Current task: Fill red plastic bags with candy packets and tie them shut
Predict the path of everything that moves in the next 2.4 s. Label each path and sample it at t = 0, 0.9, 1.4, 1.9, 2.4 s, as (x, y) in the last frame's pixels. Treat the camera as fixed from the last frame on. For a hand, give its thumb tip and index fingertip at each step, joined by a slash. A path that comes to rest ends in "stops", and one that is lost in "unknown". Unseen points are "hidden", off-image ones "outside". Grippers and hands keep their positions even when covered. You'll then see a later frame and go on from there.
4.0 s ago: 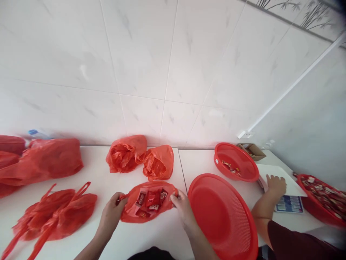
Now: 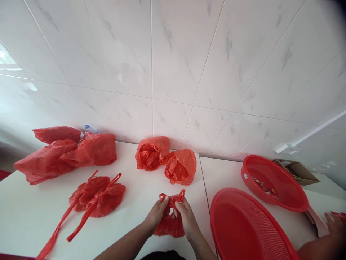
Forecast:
red plastic bag of candy: (170, 220) (169, 216) (168, 221) (155, 211) (111, 181)
left hand: (171, 197)/(175, 208) (159, 200)/(163, 198) (155, 216)/(153, 195) (144, 210)/(151, 207) (117, 181)/(119, 177)
right hand: (177, 200)/(172, 202) (186, 201)/(184, 197) (185, 213)/(187, 209) (174, 225)/(173, 223) (212, 228)/(210, 223)

